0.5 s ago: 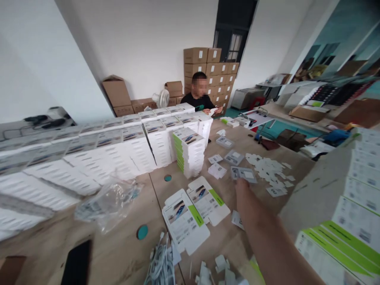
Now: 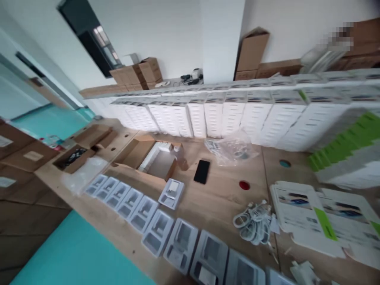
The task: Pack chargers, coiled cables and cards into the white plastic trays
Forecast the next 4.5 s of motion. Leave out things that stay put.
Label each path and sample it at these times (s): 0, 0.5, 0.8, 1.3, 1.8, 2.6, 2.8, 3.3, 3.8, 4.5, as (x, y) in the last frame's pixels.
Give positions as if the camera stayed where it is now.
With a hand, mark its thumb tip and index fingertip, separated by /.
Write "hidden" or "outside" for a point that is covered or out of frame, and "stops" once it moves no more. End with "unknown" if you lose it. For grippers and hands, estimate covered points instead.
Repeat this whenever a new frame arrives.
coiled white cable: hidden hidden (237, 222) (186, 236) (190, 249) (192, 251) (187, 253) (186, 259) (188, 255) (180, 245)

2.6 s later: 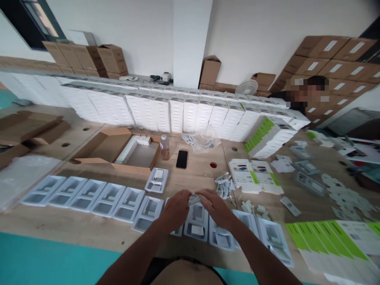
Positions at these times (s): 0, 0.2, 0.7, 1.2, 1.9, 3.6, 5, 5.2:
coiled white cable: (194, 199) (191, 200) (187, 212) (188, 209) (180, 206) (156, 184) hidden hidden
left hand: (186, 206)/(192, 199) (191, 208)/(193, 198) (189, 216)/(188, 219) (185, 217)/(189, 216) (178, 212)/(182, 212) (147, 182)/(147, 181) unknown
right hand: (202, 200)/(195, 191) (200, 201)/(193, 195) (195, 208)/(195, 211) (190, 205)/(192, 208) (185, 206)/(186, 204) (163, 184)/(163, 183) (237, 171)/(233, 168) (227, 175)/(224, 175)

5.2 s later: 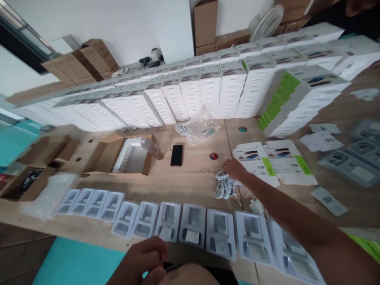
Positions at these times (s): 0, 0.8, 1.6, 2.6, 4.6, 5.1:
coiled white cable: (221, 175) (152, 221) (137, 221) (146, 221) hidden (79, 209)
white charger: hidden hidden hidden hidden (129, 145) (108, 167)
left hand: (161, 269)/(159, 282) (151, 227)/(152, 229) (134, 225)/(139, 222) (146, 226)/(146, 227) unknown
right hand: (227, 171)/(224, 171) (158, 219)/(162, 219) (140, 224)/(143, 219) (151, 222)/(152, 221) (129, 149)/(129, 144) (109, 171)/(108, 167)

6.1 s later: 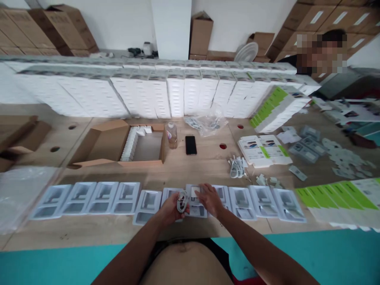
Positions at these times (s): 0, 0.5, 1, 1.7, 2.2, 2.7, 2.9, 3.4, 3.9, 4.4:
coiled white cable: (182, 202) (193, 203) (197, 206) (198, 208) (194, 211) (196, 208) (194, 206) (197, 210) (199, 211) (195, 212)
small white card: (195, 211) hidden hidden hidden hidden hidden hidden (202, 203) hidden hidden
left hand: (182, 193)/(188, 200) (196, 208)/(196, 208) (197, 201)/(197, 208) (195, 215)/(199, 217) (190, 217)/(193, 216) (190, 213)/(189, 214) (191, 214)/(188, 217) (193, 210)/(192, 210) (191, 205)/(191, 206) (189, 205)/(190, 207)
right hand: (199, 197)/(196, 193) (197, 202)/(198, 201) (198, 208)/(204, 207) (199, 215)/(197, 217) (198, 218)/(195, 214) (201, 209)/(200, 211) (197, 213)/(198, 214) (211, 208)/(208, 205) (209, 218)/(206, 217) (202, 215)/(201, 216)

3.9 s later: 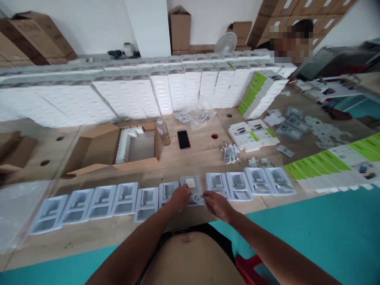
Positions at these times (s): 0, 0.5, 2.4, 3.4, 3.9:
coiled white cable: (197, 199) (194, 201) (189, 198) stops
white charger: hidden hidden (137, 128) (144, 142) hidden
left hand: (189, 195)/(189, 196) (187, 195)/(188, 197) (136, 130)/(135, 126) (146, 147)/(144, 141) (221, 185)/(224, 175)

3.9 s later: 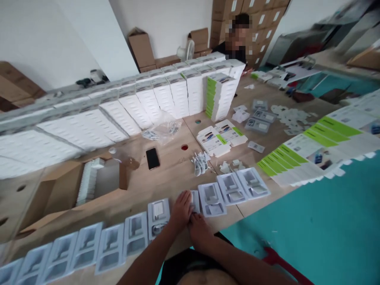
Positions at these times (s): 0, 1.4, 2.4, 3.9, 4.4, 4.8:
coiled white cable: hidden (184, 174) (142, 187) (147, 184) (152, 182) (158, 188)
white plastic tray: (192, 203) (187, 209) stops
left hand: (190, 206)/(193, 193) (168, 188)/(177, 189) (144, 196)/(142, 191) (144, 186)/(149, 193) (154, 185)/(156, 187) (156, 192)/(157, 193)
right hand: (191, 233)/(187, 222) (188, 183)/(185, 182) (147, 184)/(150, 185) (156, 178)/(157, 177) (155, 175)/(158, 179) (161, 187)/(160, 177)

